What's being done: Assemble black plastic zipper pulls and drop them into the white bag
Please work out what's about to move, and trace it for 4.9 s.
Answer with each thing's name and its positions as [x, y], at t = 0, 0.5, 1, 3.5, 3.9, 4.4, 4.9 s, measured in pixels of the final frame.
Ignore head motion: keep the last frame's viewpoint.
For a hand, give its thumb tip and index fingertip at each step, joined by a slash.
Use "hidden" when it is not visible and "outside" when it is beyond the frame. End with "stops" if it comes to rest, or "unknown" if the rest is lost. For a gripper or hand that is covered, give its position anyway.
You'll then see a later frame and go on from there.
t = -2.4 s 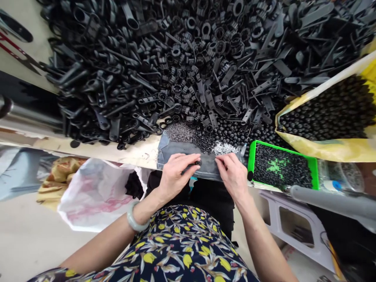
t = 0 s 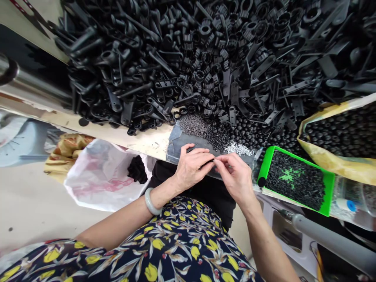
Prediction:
grey electric screwdriver: [338, 241] [338, 241] outside outside stops
left hand: [213, 162]/[216, 160] [214, 162]/[215, 161] [214, 163]/[214, 161] [160, 157]/[165, 152] [196, 144]/[196, 143] [199, 145]/[198, 149] [205, 152]/[204, 155]
right hand: [217, 162]/[215, 163] [281, 215]/[275, 216] [283, 181]/[304, 172] [261, 182]/[263, 171] [212, 146]/[209, 147] [210, 143]/[208, 145] [207, 151]/[207, 149]

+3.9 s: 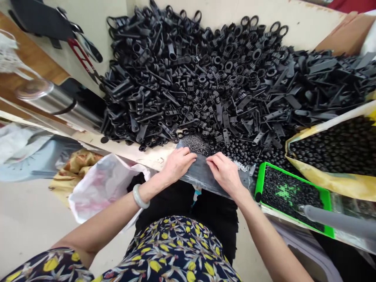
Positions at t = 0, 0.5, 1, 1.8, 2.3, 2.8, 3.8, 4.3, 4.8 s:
tiny metal spring: hidden hidden [202, 162] [204, 169] [205, 171] [204, 169] [207, 177] [210, 178] [204, 178]
left hand: [196, 159]/[196, 159] [198, 160]/[197, 163] [203, 164]/[202, 168] [207, 171]/[207, 174] [206, 171]/[207, 175] [197, 163]/[197, 164] [202, 196]/[212, 182] [200, 171]/[208, 173] [205, 177]/[206, 172]
right hand: [209, 162]/[207, 162] [208, 159]/[206, 161] [205, 164]/[205, 163] [208, 171]/[207, 170] [208, 178]/[205, 171] [207, 173]/[205, 170] [209, 181]/[207, 177] [213, 181]/[210, 179] [207, 181]/[205, 178]

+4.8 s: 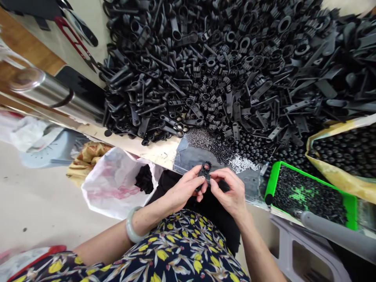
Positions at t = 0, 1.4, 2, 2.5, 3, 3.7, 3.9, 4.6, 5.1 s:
black plastic zipper pull: [204, 175] [205, 174] [204, 173] [203, 171] [201, 171] [199, 164] [196, 160] [206, 161] [200, 170]
flat black plastic lever: hidden hidden hidden hidden hidden hidden hidden [223, 168] [210, 183]
left hand: [210, 176]/[212, 170] [207, 184]/[212, 173] [204, 185]/[210, 170] [205, 184]/[206, 165] unknown
right hand: [213, 180]/[210, 177] [211, 178]/[208, 175] [209, 175]/[207, 175] [206, 173]/[207, 177] [210, 183]/[202, 179] [259, 140]/[258, 135] [250, 133]/[252, 133] [235, 174]/[228, 170] [214, 192]/[211, 180]

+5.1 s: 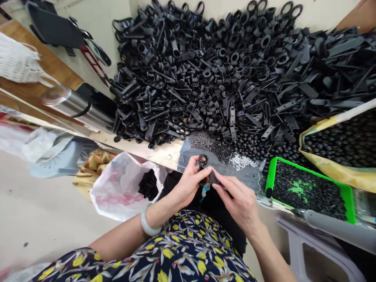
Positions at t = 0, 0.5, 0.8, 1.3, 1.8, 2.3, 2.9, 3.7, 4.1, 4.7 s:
black plastic zipper pull: [203, 166] [204, 166] [205, 165] [206, 165] [206, 168] [208, 177] [197, 165] [207, 166] [216, 174] [209, 178]
left hand: [213, 168]/[204, 161] [205, 162]/[205, 161] [204, 161]/[205, 161] [209, 166]/[212, 164] [211, 167]/[214, 164] [212, 188]/[209, 162] [200, 163]/[200, 148] [210, 167]/[214, 165] [215, 180]/[219, 180] [207, 185]/[212, 179]
right hand: [217, 186]/[213, 174] [211, 188]/[211, 178] [211, 186]/[210, 177] [211, 187]/[208, 175] [215, 182]/[218, 170] [208, 177]/[218, 154] [220, 176]/[211, 164] [205, 179]/[201, 169] [211, 180]/[212, 164] [203, 180]/[198, 167]

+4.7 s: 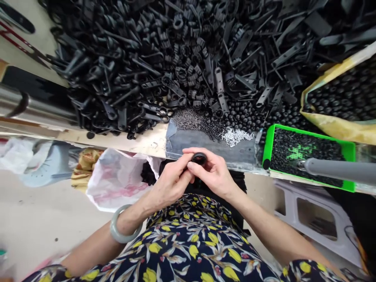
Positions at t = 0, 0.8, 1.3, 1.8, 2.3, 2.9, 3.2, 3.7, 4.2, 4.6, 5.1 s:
black plastic zipper pull: [197, 161] [195, 150] [206, 148] [204, 147] [208, 148] [202, 151] [208, 151] [205, 153] stops
left hand: [196, 168]/[202, 160] [183, 155]/[185, 142] [204, 150]/[210, 145] [201, 147]/[205, 142] [207, 150]/[211, 148] [204, 153]/[210, 140] [207, 153]/[212, 149] [207, 155]/[212, 149] [207, 152]/[206, 137] stops
right hand: [188, 164]/[183, 150] [202, 156]/[200, 150] [234, 142]/[228, 137] [210, 122]/[208, 119] [211, 151]/[211, 144] [208, 149]/[208, 150] [210, 152]/[209, 150] [209, 151]/[207, 148] [209, 151]/[208, 149] stops

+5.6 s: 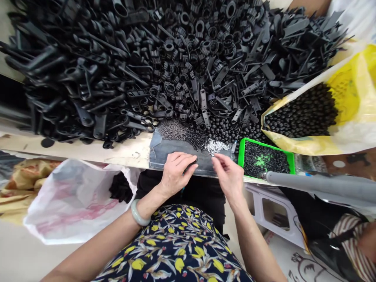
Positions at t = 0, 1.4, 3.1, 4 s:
grey electric screwdriver: [323, 185] [323, 185] [259, 158] hidden
right hand: [211, 160]/[211, 155] [209, 160]/[208, 157] [223, 148]/[229, 140] unknown

